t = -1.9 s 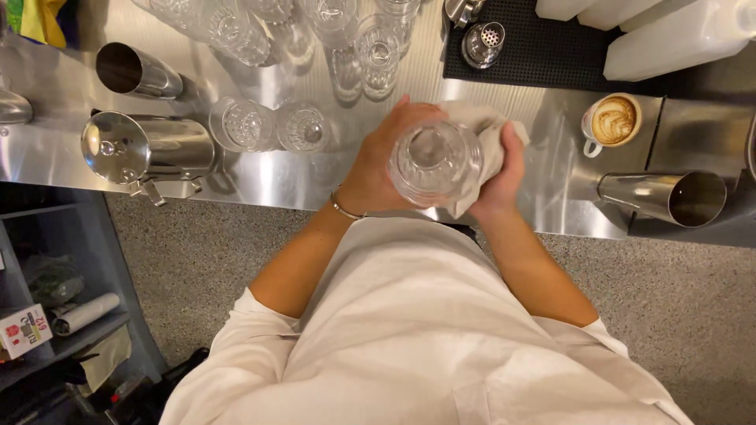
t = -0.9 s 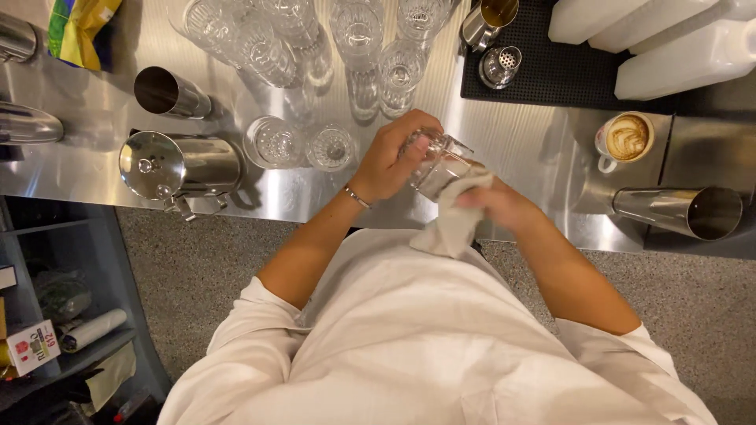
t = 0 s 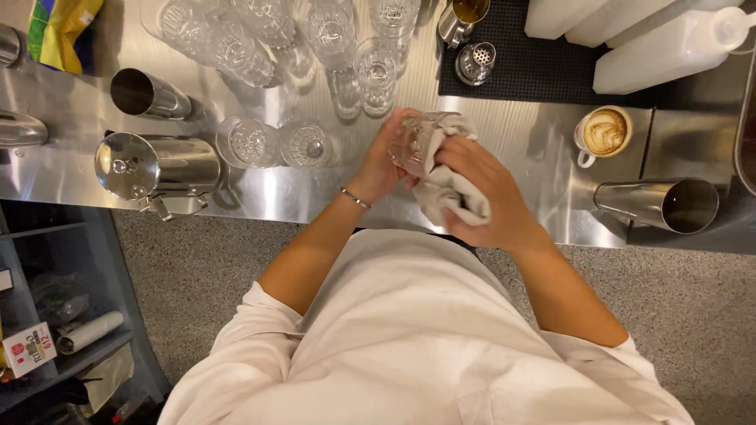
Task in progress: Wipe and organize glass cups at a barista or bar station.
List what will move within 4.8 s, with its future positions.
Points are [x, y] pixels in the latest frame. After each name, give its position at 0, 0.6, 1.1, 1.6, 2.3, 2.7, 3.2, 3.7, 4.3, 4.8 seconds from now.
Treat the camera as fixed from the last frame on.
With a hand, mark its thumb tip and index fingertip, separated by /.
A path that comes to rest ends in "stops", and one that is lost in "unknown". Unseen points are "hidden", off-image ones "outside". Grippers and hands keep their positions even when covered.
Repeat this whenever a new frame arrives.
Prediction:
beige cleaning cloth: [451, 183] [440, 186] [449, 190] [499, 199] [446, 185] [448, 186] [434, 170] [429, 150] [464, 145] [487, 156]
clear ribbed glass: [423, 144] [450, 143] [451, 151] [509, 163] [433, 160] [435, 157] [397, 154] [314, 129] [313, 143] [313, 143]
left hand: [393, 110]/[427, 122] [423, 127]/[429, 117] [450, 150]/[453, 123] [526, 153]/[537, 127] [441, 119]/[448, 140] [440, 128]/[458, 148] [408, 169]/[420, 138] [328, 156]/[293, 90] [316, 165]/[300, 105] [405, 138]/[379, 87]
right hand: [448, 208]/[440, 155] [442, 161]/[442, 153] [451, 167]/[453, 155] [503, 179]/[507, 169] [429, 198]/[437, 167] [431, 196]/[443, 170] [424, 178]/[434, 158] [455, 116]/[448, 109] [513, 142]/[487, 121] [546, 149]/[502, 124]

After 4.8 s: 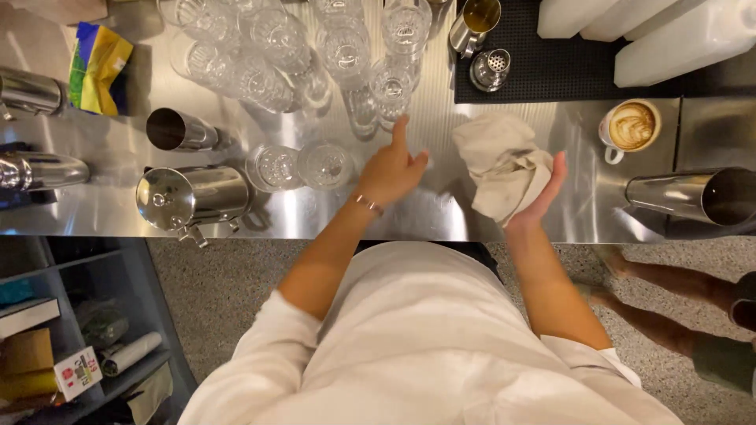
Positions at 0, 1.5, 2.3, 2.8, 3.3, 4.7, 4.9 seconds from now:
beige cleaning cloth: [502, 165] [489, 197] [494, 204] [517, 213] [500, 214] [509, 219] [541, 221]
clear ribbed glass: [392, 83] [484, 164] [504, 179] [534, 190] [516, 183] [523, 189] [561, 199]
left hand: [419, 155]/[391, 108] [473, 154]/[476, 148] [494, 167]/[505, 164] [538, 169]/[550, 168] [533, 155]/[556, 151] [545, 152]/[567, 152] [580, 178]/[605, 166]
right hand: [562, 155]/[515, 133] [469, 222]/[490, 169] [470, 213]/[482, 194] [488, 222]/[502, 199] [488, 227]/[505, 198] [506, 220]/[510, 204] [507, 224]/[527, 199]

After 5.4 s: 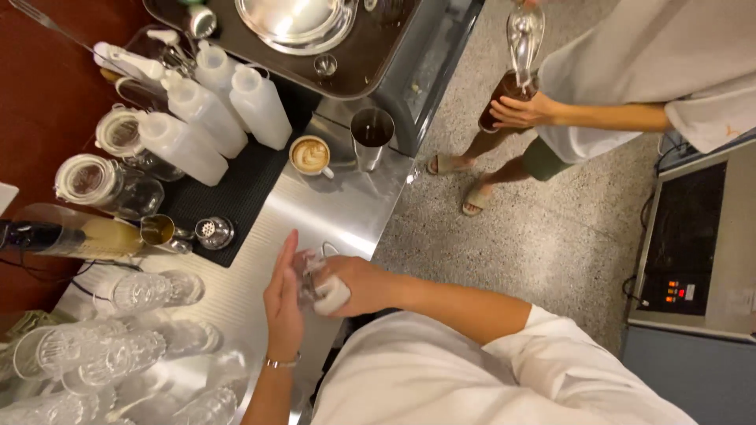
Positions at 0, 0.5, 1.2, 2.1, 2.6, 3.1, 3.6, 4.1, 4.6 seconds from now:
beige cleaning cloth: [330, 293] [323, 341] [301, 386] [385, 238] [318, 291] [314, 309] [317, 266] [321, 239] [345, 257]
clear ribbed glass: [317, 273] [300, 326] [287, 367] [334, 332] outside outside stops
clear ribbed glass: [139, 290] [139, 290] [139, 290] [139, 290] [139, 290] [139, 290] [139, 290] [138, 284] [315, 246]
left hand: [284, 265]/[286, 235] [275, 312]/[295, 288] [276, 365]/[280, 339] [358, 332]/[313, 320] outside [311, 413]/outside [238, 296]/[201, 297] [150, 277]/[150, 281] [310, 276]/[310, 267]
right hand: [323, 308]/[312, 286] [318, 361]/[310, 345] [295, 419]/[292, 389] [392, 199]/[372, 212] [326, 257]/[311, 267] [325, 274]/[304, 283] [334, 237]/[313, 244] [326, 204]/[308, 222] [341, 220]/[322, 238]

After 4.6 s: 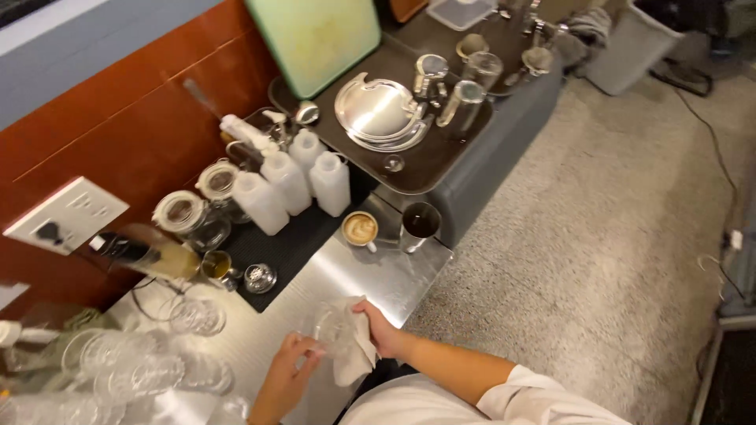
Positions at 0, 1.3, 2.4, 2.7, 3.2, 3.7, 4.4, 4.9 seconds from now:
beige cleaning cloth: [352, 342] [449, 415] [403, 407] outside outside outside outside outside
clear ribbed glass: [327, 327] [438, 381] [379, 419] outside outside outside outside outside
left hand: [314, 355]/[317, 346] [405, 345]/[426, 344] outside/[361, 412] outside outside outside outside outside
right hand: [357, 306]/[337, 318] outside/[433, 403] outside/[382, 413] outside outside outside outside [264, 414]/[254, 408]

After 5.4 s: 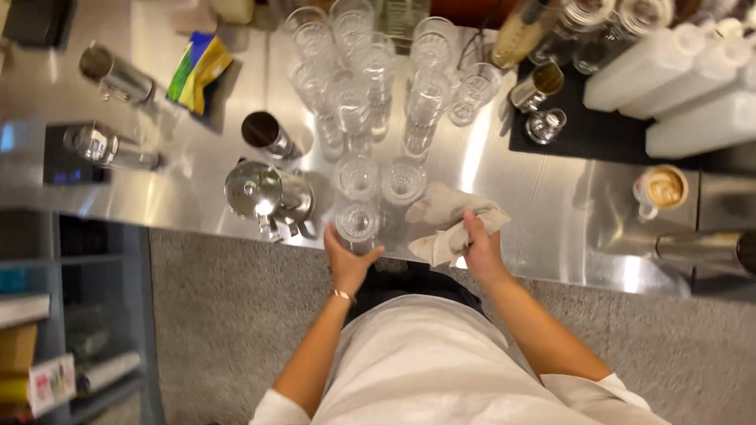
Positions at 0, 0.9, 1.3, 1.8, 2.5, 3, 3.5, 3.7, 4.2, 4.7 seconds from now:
beige cleaning cloth: [455, 223] [542, 234] [545, 223] [513, 226] [510, 220] [519, 206] [522, 218] [521, 212] [527, 216] [531, 234]
clear ribbed glass: [474, 92] [467, 88] [457, 150] [473, 194] [492, 197] [517, 180] [518, 193] [529, 187] [533, 193] [518, 204]
left hand: [380, 249]/[335, 226] [478, 112]/[456, 88] [461, 160]/[451, 154] [474, 211]/[462, 196] [476, 176]/[486, 195] [518, 179]/[509, 166] [515, 168]/[521, 186] [526, 184]/[524, 183] [528, 182]/[535, 181] [491, 190]/[498, 214]
right hand: [471, 215]/[467, 207] [560, 225]/[556, 213] [556, 211]/[550, 204] [512, 219]/[511, 203] [501, 248]/[509, 200] [511, 205]/[510, 194] [511, 218]/[512, 206] [506, 211]/[504, 200] [530, 204]/[520, 197] [511, 232]/[517, 214]

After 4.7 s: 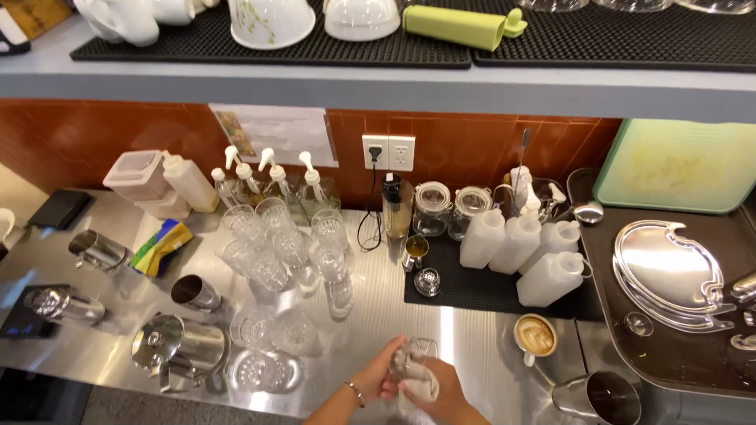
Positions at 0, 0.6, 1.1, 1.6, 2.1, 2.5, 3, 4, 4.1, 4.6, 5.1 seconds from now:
beige cleaning cloth: [418, 387] [417, 373] [409, 377] [361, 400] [339, 383] [336, 389] [362, 358] [422, 308] [428, 312] [411, 328] [412, 344]
clear ribbed glass: [413, 357] [407, 344] [392, 355] [331, 402] [218, 385] [242, 356] stops
clear ribbed glass: [330, 259] [330, 259] [330, 259] [330, 259] [330, 259] [330, 259] [330, 259] [319, 233] [321, 250] [387, 319] [404, 325]
left hand: [396, 343]/[407, 368] [385, 338]/[397, 354] [383, 345]/[388, 337] [323, 382]/[346, 393] [243, 407]/[213, 365] [266, 370]/[232, 337] [247, 375]/[196, 355] [334, 250]/[303, 224] [333, 259]/[308, 234] [378, 302]/[385, 299] [394, 304]/[399, 311]
right hand: [399, 385]/[405, 367] [407, 365]/[411, 356] [395, 379]/[392, 367] [352, 405]/[354, 380] [350, 369]/[356, 358] [349, 378]/[357, 370] [375, 344]/[379, 336] [432, 302]/[430, 296] [439, 306]/[435, 299] [412, 350]/[409, 313] [396, 348]/[402, 331]

